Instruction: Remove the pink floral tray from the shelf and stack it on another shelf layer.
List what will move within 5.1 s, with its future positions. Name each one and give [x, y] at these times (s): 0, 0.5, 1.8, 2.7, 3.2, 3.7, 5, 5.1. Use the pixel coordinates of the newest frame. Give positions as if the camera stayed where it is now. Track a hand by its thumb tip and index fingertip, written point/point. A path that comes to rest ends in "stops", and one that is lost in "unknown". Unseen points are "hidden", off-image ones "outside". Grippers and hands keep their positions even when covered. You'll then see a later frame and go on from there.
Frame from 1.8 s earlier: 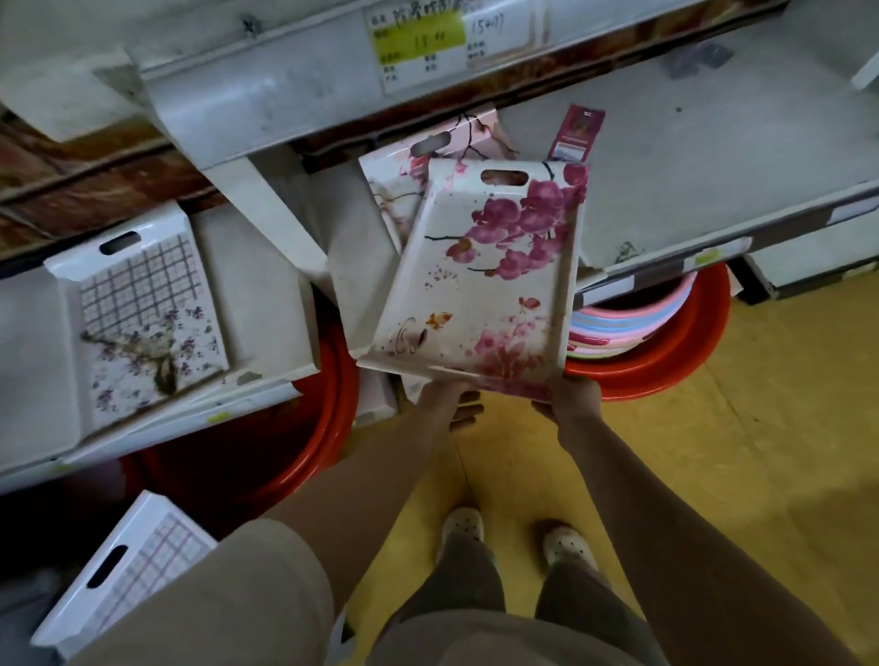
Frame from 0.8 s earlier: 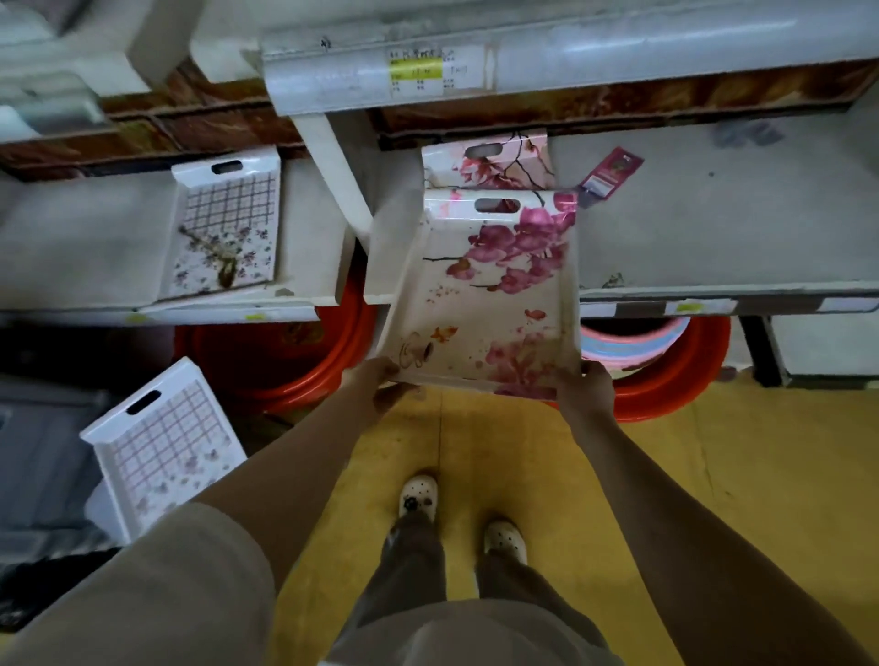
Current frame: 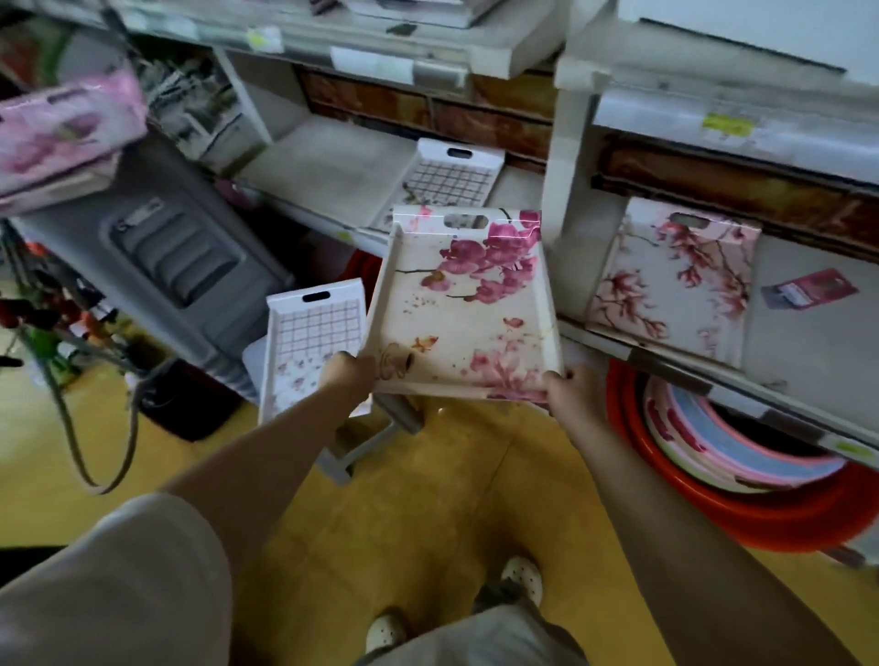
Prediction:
white tray with magenta orchids: [464, 302] [270, 299] [130, 20] outside outside outside outside outside
left hand: [365, 356]/[365, 370] [148, 399]/[158, 417] outside/[12, 132] [31, 14]/[51, 26] [43, 16]/[57, 17] [122, 9]/[143, 18] outside outside
right hand: [542, 375]/[543, 376] [354, 373]/[358, 374] [217, 102]/[208, 119] [170, 31]/[174, 52] [187, 34]/[164, 46] [223, 5]/[217, 22] outside outside

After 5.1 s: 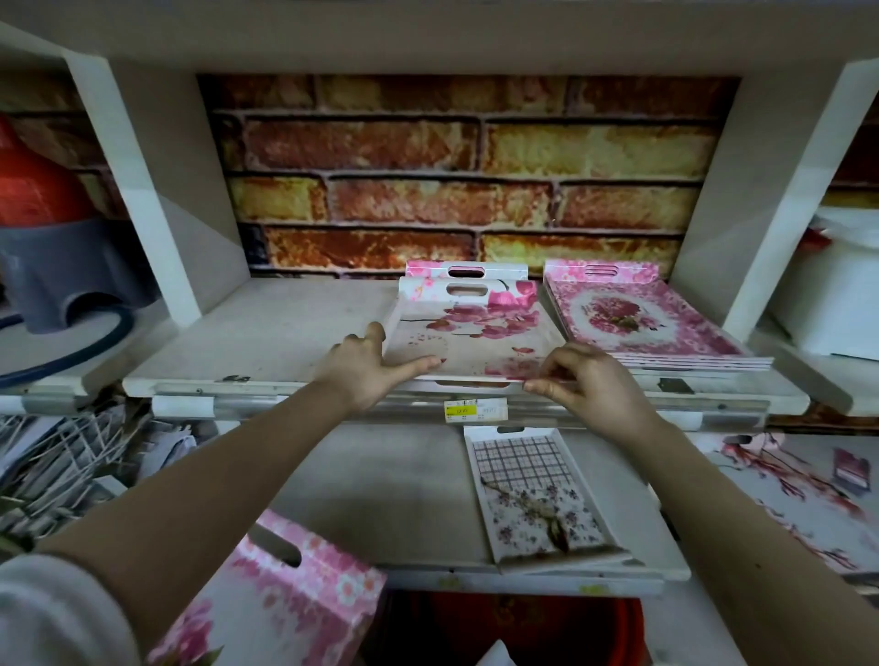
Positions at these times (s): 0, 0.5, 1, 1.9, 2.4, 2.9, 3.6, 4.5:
white tray with magenta orchids: [471, 334] [466, 316] [466, 315] [465, 313] [465, 313] [465, 313] [465, 313] hidden
left hand: [439, 357]/[384, 347] [433, 344]/[385, 337] [437, 359]/[395, 349] [490, 387]/[467, 362] [796, 599]/[745, 552] outside outside outside
right hand: [523, 384]/[539, 380] [511, 348]/[527, 349] [502, 359]/[523, 362] [582, 404]/[587, 368] outside outside outside outside

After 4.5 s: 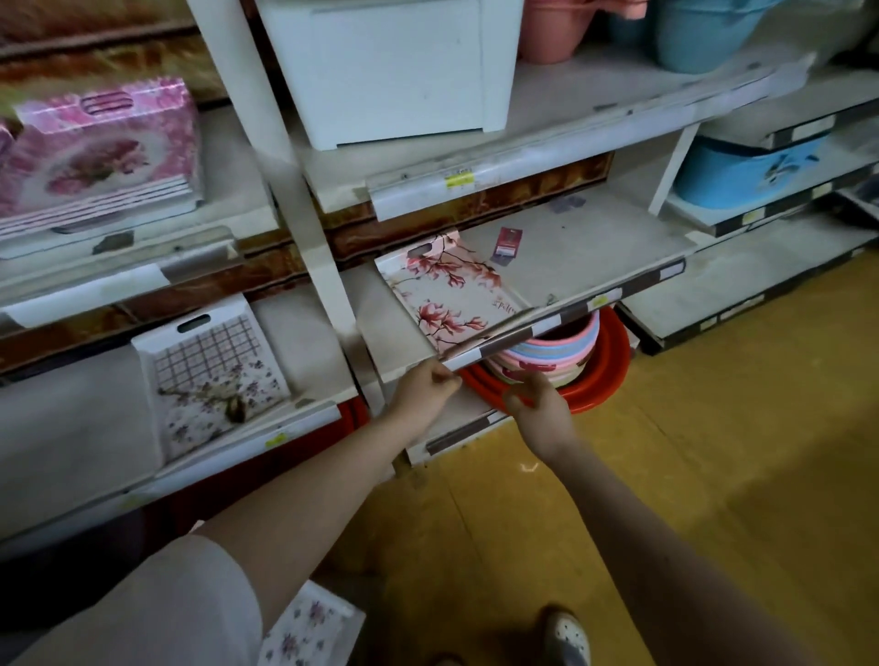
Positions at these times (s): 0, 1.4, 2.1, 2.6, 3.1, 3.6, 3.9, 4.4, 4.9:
pale pink tray with magnolia branches: [450, 294] [450, 294] [456, 293] [467, 300] [489, 318] [509, 333] [485, 349] [393, 437] [237, 609]
left hand: [459, 376]/[456, 377] [478, 331]/[483, 331] [449, 346]/[451, 348] [459, 349]/[460, 342] [478, 357]/[470, 369] [519, 391]/[522, 394] [506, 411]/[508, 420] [459, 574]/[473, 578] outside
right hand: [506, 393]/[513, 372] [556, 307]/[545, 307] [537, 308]/[531, 309] [543, 299]/[546, 302] [574, 300]/[575, 301] [610, 305]/[605, 309] [587, 311]/[592, 323] [528, 376]/[520, 386] [469, 509]/[460, 519]

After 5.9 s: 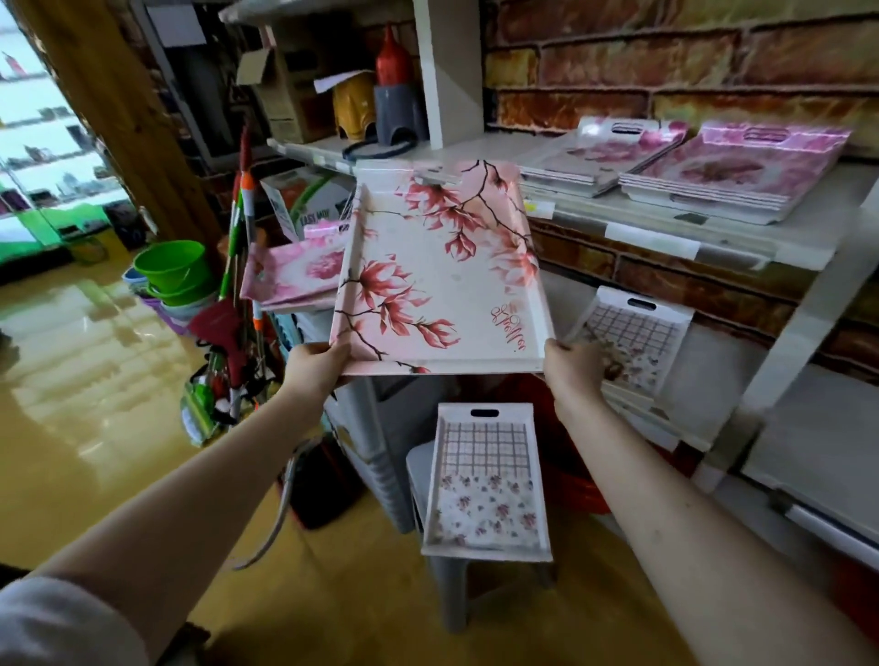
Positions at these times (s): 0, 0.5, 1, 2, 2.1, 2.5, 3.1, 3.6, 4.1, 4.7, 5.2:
pale pink tray with magnolia branches: [442, 271] [460, 222] [456, 192] [514, 162] [519, 159] [531, 150] [552, 143] [561, 148] [559, 153] [559, 146] [574, 152]
left hand: [348, 335]/[351, 356] [379, 275]/[381, 290] [368, 235]/[366, 243] [409, 199]/[412, 207] [415, 199]/[418, 207] [437, 181]/[438, 180] [470, 160]/[468, 162] [479, 161]/[479, 158] [491, 132]/[490, 142] [497, 142]/[493, 157] [514, 160]/[511, 167]
right hand: [551, 346]/[540, 356] [545, 287]/[533, 297] [506, 258]/[491, 266] [548, 239]/[527, 247] [554, 235]/[534, 238] [553, 216]/[539, 214] [569, 180]/[553, 183] [581, 167]/[574, 174] [580, 145]/[585, 157] [539, 147]/[547, 151] [557, 163]/[563, 169]

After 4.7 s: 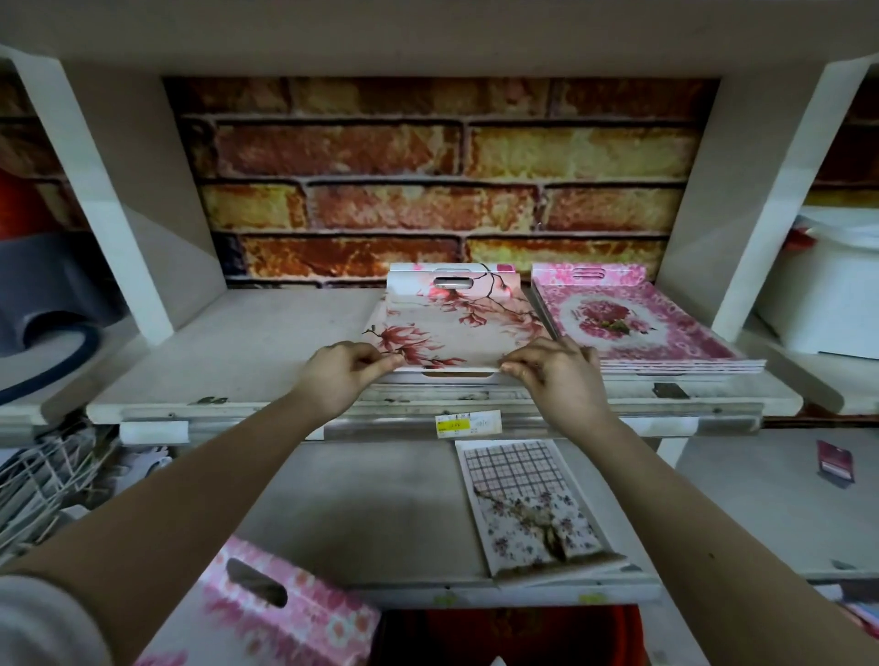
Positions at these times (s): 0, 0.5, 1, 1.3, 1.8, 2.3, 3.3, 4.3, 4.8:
pink-bordered tray with peonies: [233, 632] [233, 632] [233, 632] [233, 632] [233, 632] [233, 632] [233, 632] outside outside
left hand: [399, 355]/[385, 372] [410, 364]/[395, 369] [412, 359]/[399, 359] [423, 382]/[418, 358] [548, 413]/[540, 397] [580, 665]/[577, 659] outside unknown
right hand: [503, 358]/[500, 355] [498, 361]/[496, 363] [498, 363]/[497, 360] [518, 377]/[513, 352] [611, 419]/[596, 400] [645, 664]/[621, 630] outside unknown

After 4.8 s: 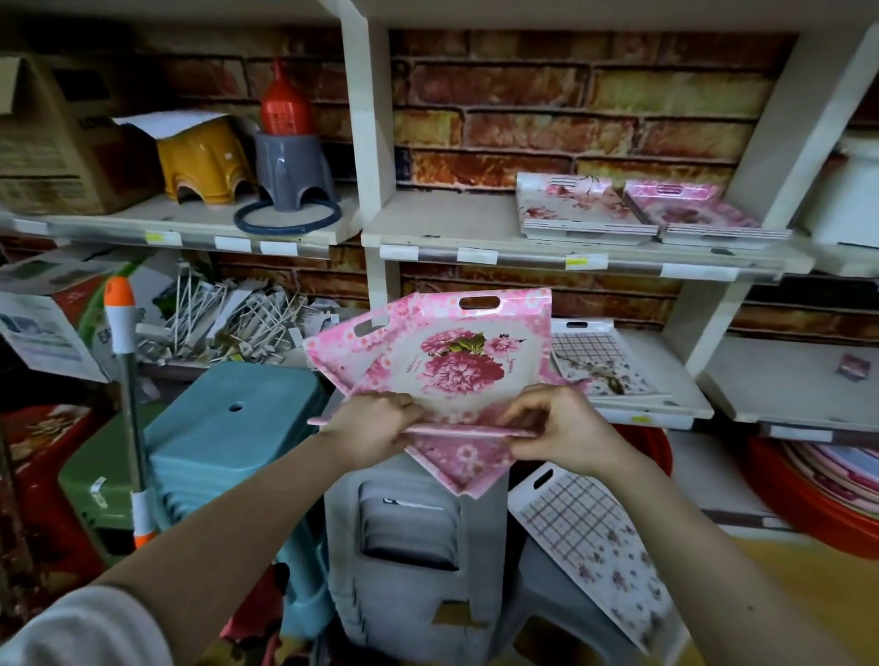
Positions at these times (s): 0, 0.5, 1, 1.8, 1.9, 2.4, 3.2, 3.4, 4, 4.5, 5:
pink-bordered tray with peonies: [460, 365] [477, 358] [507, 349] [582, 269] [585, 267] [590, 252] [577, 228] [574, 227] [569, 225] [569, 219] [565, 218]
left hand: [417, 432]/[431, 409] [469, 411]/[482, 393] [514, 394]/[532, 381] [643, 329]/[611, 296] [654, 324]/[622, 297] [649, 296]/[627, 287] [599, 240]/[588, 232] [589, 231]/[585, 227] [604, 213]/[577, 217] [599, 208]/[573, 213] [591, 217]/[569, 219]
right hand: [507, 452]/[492, 430] [585, 395]/[585, 405] [602, 375]/[599, 386] [722, 322]/[714, 320] [727, 317]/[719, 318] [719, 291]/[712, 291] [675, 236]/[677, 240] [670, 223]/[670, 231] [670, 185]/[669, 202] [626, 206]/[629, 215] [614, 212]/[617, 220]

